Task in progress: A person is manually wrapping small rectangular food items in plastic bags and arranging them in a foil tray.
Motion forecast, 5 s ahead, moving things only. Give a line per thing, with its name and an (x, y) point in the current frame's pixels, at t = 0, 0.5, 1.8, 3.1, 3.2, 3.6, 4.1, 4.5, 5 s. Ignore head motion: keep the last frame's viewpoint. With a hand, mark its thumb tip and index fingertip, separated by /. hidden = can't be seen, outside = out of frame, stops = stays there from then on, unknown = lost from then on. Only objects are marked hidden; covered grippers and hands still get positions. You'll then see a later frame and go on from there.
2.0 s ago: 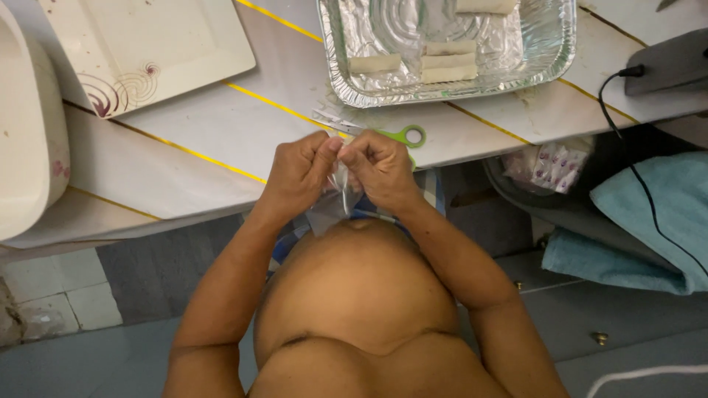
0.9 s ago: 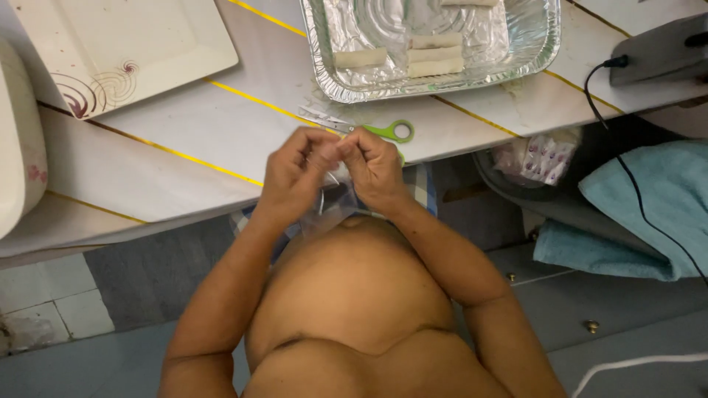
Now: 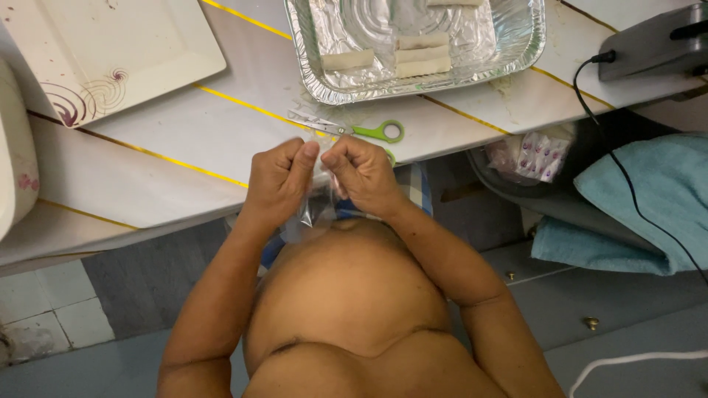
clear plastic bag: (313, 197) (310, 193) (341, 161) (340, 146) stops
left hand: (314, 140)/(305, 180) (307, 140)/(307, 157) (323, 126)/(323, 140) (334, 117)/(330, 84) stops
right hand: (327, 153)/(327, 170) (326, 150)/(330, 165) (375, 144)/(372, 143) (482, 53)/(474, 32) (496, 35)/(484, 16) outside outside outside outside

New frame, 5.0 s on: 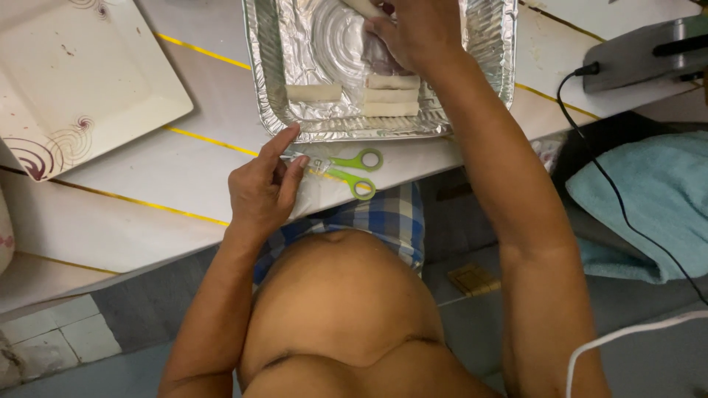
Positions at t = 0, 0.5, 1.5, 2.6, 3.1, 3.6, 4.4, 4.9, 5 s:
white spring roll: (364, 8) (387, 59) (390, 67) stops
white spring roll with a flared end: hidden hidden hidden hidden hidden outside (365, 24) (362, 29) (359, 28)
right hand: (370, 24)/(384, 13) (403, 65)/(401, 59) (413, 36)/(396, 35) unknown

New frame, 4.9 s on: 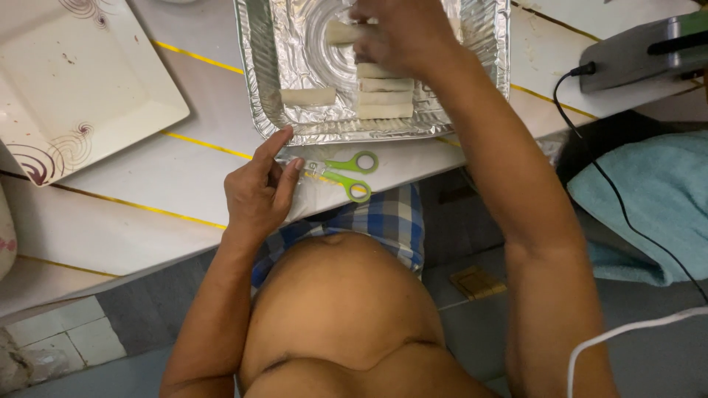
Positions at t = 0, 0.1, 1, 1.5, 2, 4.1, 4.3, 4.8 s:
white spring roll with a flared end: (353, 33) (350, 32) (358, 37) (359, 46) (359, 47) (325, 37) stops
white spring roll: hidden hidden hidden hidden hidden (379, 18) (380, 51) (384, 58)
right hand: (358, 45)/(356, 19) (356, 50)/(350, 21) (357, 57)/(357, 29) (362, 47)/(358, 36) (361, 57)/(358, 39) (390, 21)/(394, 21) (392, 54)/(387, 45) (393, 55)/(382, 52)

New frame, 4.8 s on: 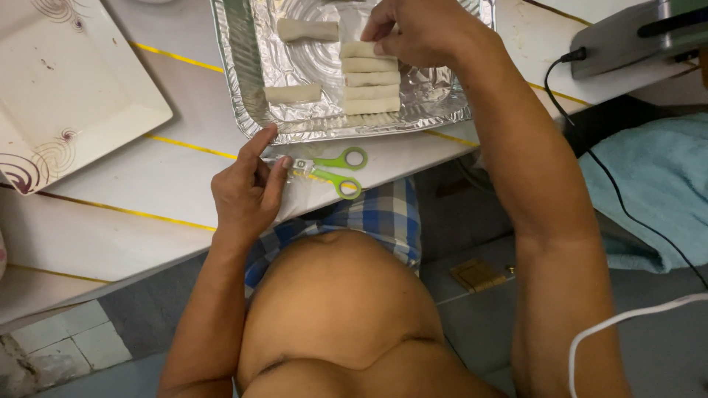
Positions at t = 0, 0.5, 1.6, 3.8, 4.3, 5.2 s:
white spring roll: hidden hidden hidden hidden (430, 0) (383, 52)
right hand: (377, 46)/(366, 43) (377, 43)/(365, 43) (391, 10)/(379, 11) unknown

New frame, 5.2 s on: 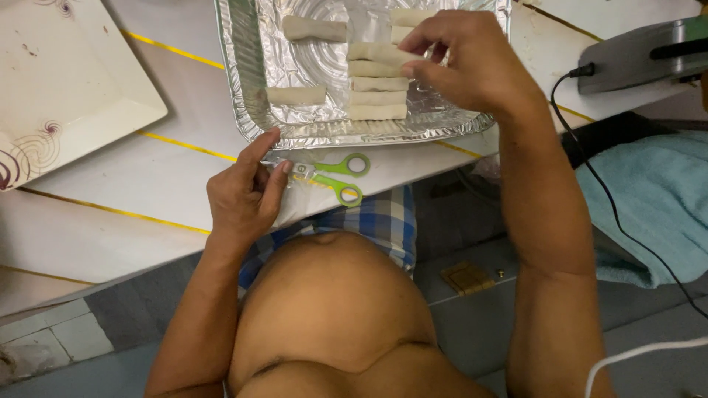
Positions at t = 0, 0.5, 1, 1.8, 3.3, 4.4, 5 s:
white spring roll: (394, 56) (382, 60) (382, 60) (385, 65) (380, 62) (377, 65) (377, 50)
right hand: (404, 68)/(405, 48) (403, 54)/(398, 37) (426, 44)/(419, 30) (405, 57)/(394, 52) (384, 74)/(385, 57) (382, 71)/(382, 59) (386, 52)/(384, 45)

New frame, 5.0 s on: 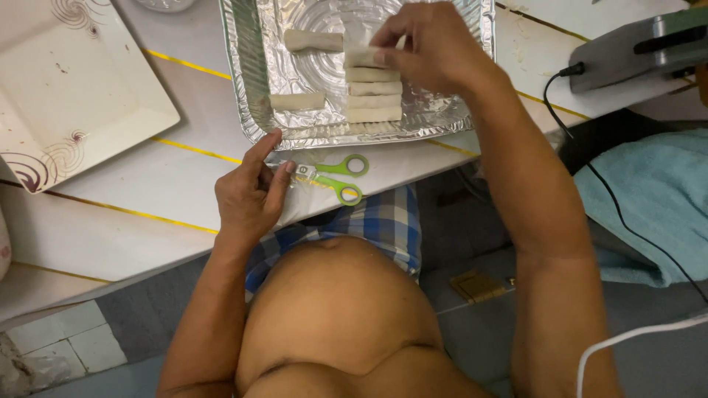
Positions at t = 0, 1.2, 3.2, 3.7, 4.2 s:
white spring roll: (368, 54) (367, 43) (369, 35) stops

